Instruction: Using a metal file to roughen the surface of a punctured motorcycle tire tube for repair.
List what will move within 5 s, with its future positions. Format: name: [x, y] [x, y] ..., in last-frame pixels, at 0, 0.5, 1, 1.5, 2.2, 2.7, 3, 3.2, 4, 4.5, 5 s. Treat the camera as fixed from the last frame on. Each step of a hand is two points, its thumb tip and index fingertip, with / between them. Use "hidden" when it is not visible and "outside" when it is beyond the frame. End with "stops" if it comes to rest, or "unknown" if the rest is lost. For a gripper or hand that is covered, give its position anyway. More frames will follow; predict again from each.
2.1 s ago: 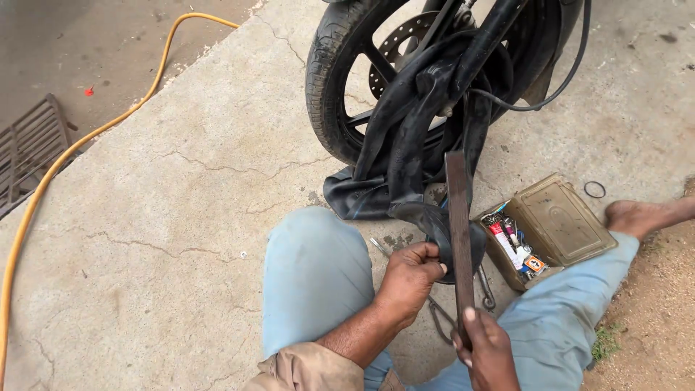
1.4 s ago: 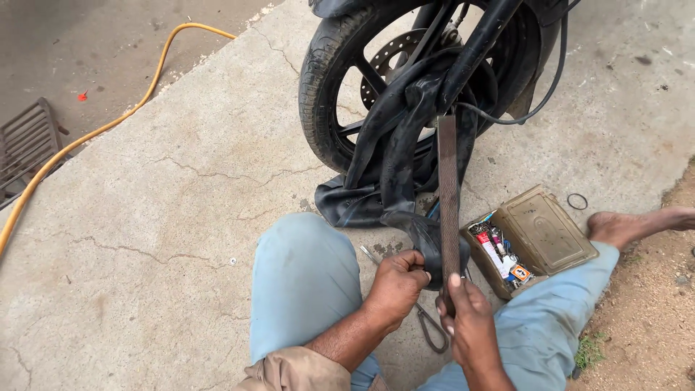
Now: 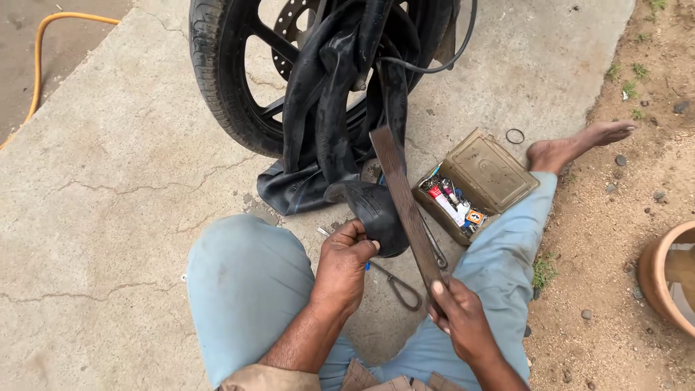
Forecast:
flat metal file: [408, 215] [382, 162] [387, 164] [386, 198] [374, 151] [381, 199] [399, 247] [395, 255] [384, 147] [371, 176] [391, 231]
black rubber inner tube: [335, 147] [333, 153] [330, 151] [329, 149] [330, 145] [328, 152] [331, 145] [328, 145] [328, 150] [320, 150] [321, 145]
left hand: [377, 242]/[383, 227] [374, 246]/[382, 229] [375, 243]/[383, 232] [372, 242]/[382, 229] [367, 240]/[376, 220] [366, 245]/[376, 225] [363, 238]/[366, 218] [369, 242]/[374, 224] [372, 243]/[379, 226] [371, 239]/[376, 226] [373, 237]/[377, 221]
right hand: [436, 283]/[431, 298] [415, 259]/[409, 274] [407, 243]/[400, 260] [410, 272]/[404, 286] [401, 241]/[396, 260] [407, 271]/[404, 289] [435, 306]/[433, 322] [427, 319]/[423, 334] [407, 242]/[402, 259] [399, 257]/[394, 274] [417, 301]/[411, 315]

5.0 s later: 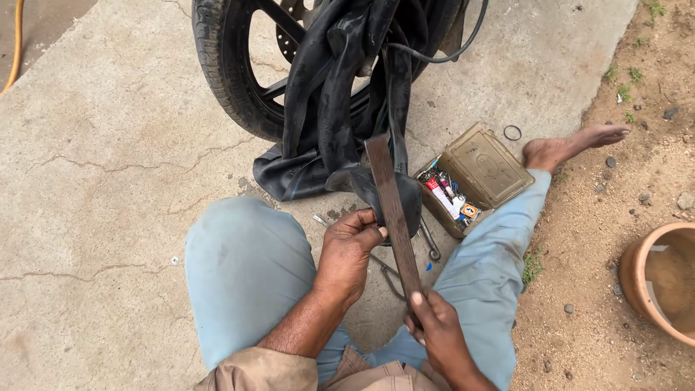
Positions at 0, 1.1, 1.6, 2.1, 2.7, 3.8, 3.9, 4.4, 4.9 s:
flat metal file: [396, 226] [415, 277] [421, 277] [417, 225] [423, 233] [404, 176] [415, 239] [398, 184] [383, 143]
black rubber inner tube: [336, 133] [346, 140] [342, 136] [344, 139] [348, 136] [350, 144] [353, 138] [344, 140] [346, 137]
right hand: [418, 297]/[411, 311] [443, 337]/[438, 354] [454, 334]/[449, 352] [443, 292]/[436, 306] [450, 297]/[442, 312] [426, 253]/[418, 269] [445, 303]/[438, 320] [424, 259]/[416, 272] [408, 238]/[401, 253]

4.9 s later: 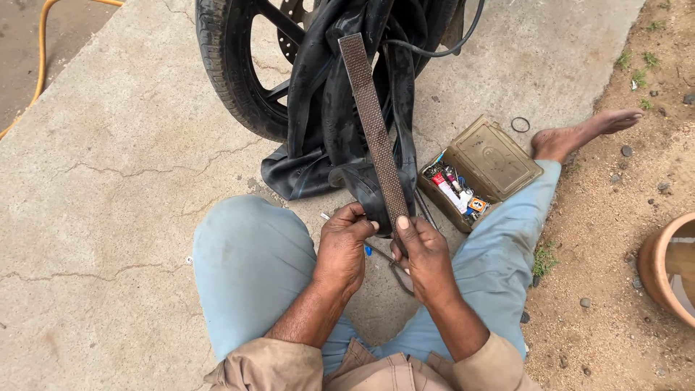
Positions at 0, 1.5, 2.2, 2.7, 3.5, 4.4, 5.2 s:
flat metal file: [378, 136] [420, 269] [397, 244] [421, 270] [385, 184] [419, 245] [389, 211]
right hand: [404, 228]/[398, 244] [455, 319]/[449, 335] [428, 311]/[422, 325] [452, 325]/[447, 343] [410, 260]/[405, 278] [451, 306]/[444, 320] [416, 281]/[411, 298]

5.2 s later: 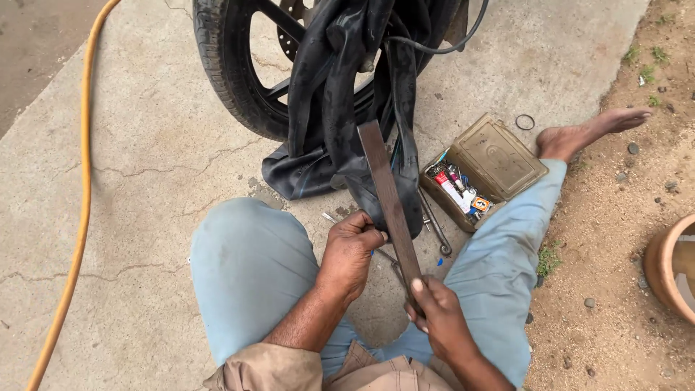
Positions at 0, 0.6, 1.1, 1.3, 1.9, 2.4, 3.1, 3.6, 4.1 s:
flat metal file: [393, 212] [403, 239] [419, 278] [387, 147] [386, 174] [406, 246] [393, 183] [447, 207] [399, 155]
black rubber inner tube: [340, 128] [349, 136] [346, 138] [345, 137] [342, 136] [345, 137] [347, 133] [324, 143] [320, 139]
left hand: [382, 234]/[388, 221] [385, 239]/[389, 230] [380, 232]/[383, 215] [381, 232]/[385, 220] [381, 236]/[387, 224] [379, 236]/[387, 221] [379, 237]/[388, 222] [347, 247]/[360, 221] [339, 243]/[352, 217]
right hand: [419, 282]/[414, 299] [430, 306]/[424, 323] [450, 328]/[446, 345] [407, 234]/[400, 251] [408, 252]/[403, 268] [431, 305]/[427, 318] [409, 254]/[402, 270] [454, 257]/[442, 271] [435, 210]/[436, 220]

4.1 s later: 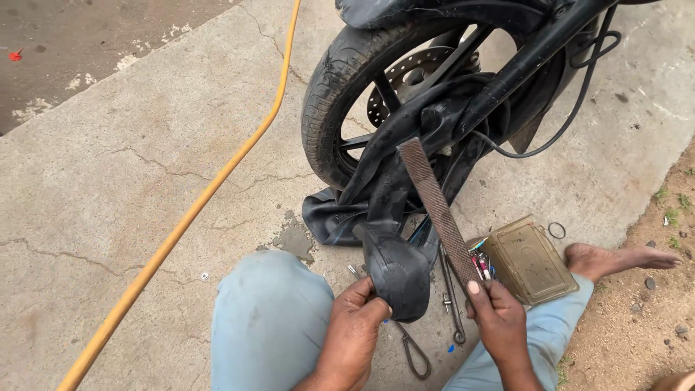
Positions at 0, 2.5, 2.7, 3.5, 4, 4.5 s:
flat metal file: [443, 219] hidden [412, 298] stops
black rubber inner tube: [388, 195] [392, 219] [388, 220] [392, 213] stops
left hand: [388, 307]/[403, 281] [399, 315]/[402, 317] [396, 318]/[396, 321] [401, 310]/[401, 314] stops

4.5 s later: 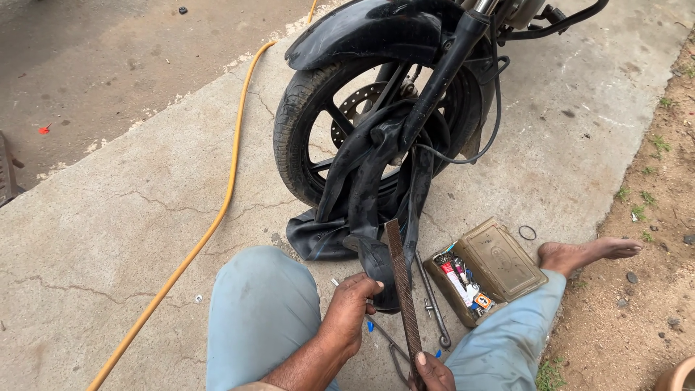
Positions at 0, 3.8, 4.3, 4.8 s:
left hand: [378, 286]/[381, 289] [372, 261]/[380, 275] stops

